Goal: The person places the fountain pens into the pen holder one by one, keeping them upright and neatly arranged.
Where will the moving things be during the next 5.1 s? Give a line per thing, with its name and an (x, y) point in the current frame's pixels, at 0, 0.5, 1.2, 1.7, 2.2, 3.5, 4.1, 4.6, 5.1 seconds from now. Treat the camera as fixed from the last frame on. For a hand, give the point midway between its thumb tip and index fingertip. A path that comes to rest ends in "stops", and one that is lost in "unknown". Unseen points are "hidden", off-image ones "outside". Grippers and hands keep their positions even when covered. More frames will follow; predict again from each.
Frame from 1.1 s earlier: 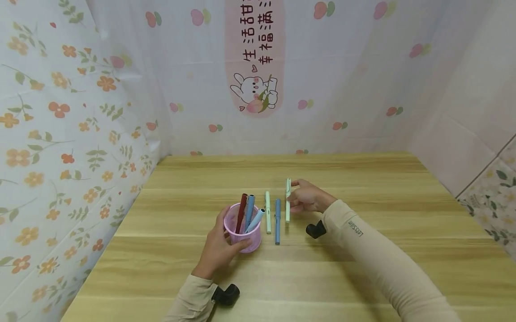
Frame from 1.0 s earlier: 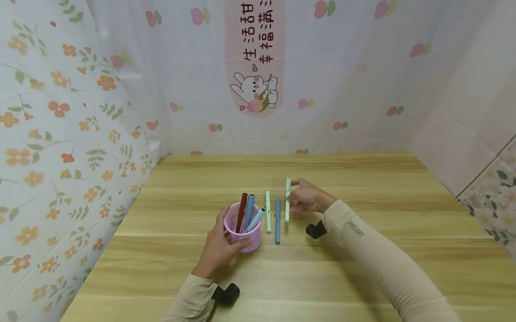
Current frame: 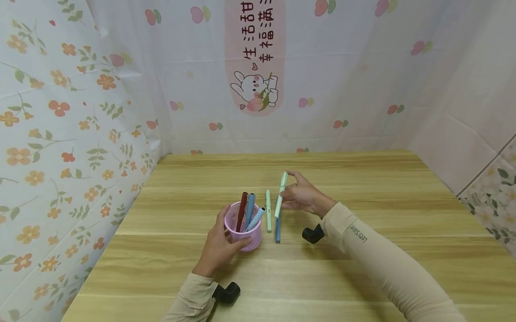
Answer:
light green fountain pen: (281, 195) (275, 192) (268, 188) (264, 187) (260, 188) (248, 218) stops
right hand: (286, 182) (281, 179) (276, 174) (272, 171) (268, 173) (268, 186) (277, 189) (280, 199) (279, 206)

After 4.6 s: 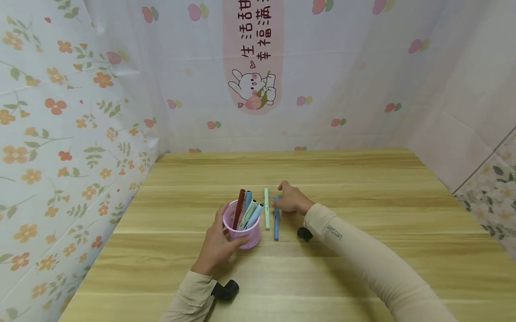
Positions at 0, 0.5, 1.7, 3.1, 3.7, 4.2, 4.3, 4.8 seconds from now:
blue fountain pen: (277, 218) (276, 218) (280, 208) (273, 194) (269, 186) (262, 181) (262, 181) (255, 185)
right hand: (278, 198) (277, 205) (282, 194) (275, 178) (273, 170) (270, 163) (270, 163) (262, 172)

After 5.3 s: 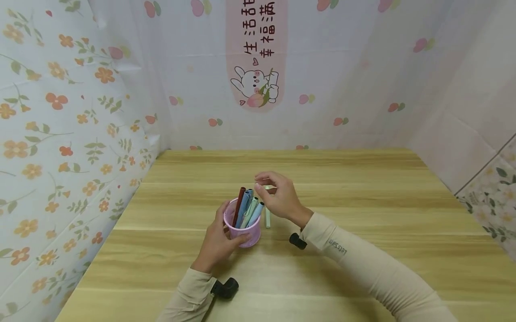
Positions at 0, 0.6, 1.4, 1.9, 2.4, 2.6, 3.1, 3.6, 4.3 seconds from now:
light green fountain pen: (268, 214) (268, 214) (268, 214) (269, 208) (269, 205) (270, 201) (271, 197) (271, 187) (267, 180)
right hand: (257, 184) (267, 177) (269, 193) (270, 200) (271, 198) (271, 196) (273, 188) (275, 175) (274, 164)

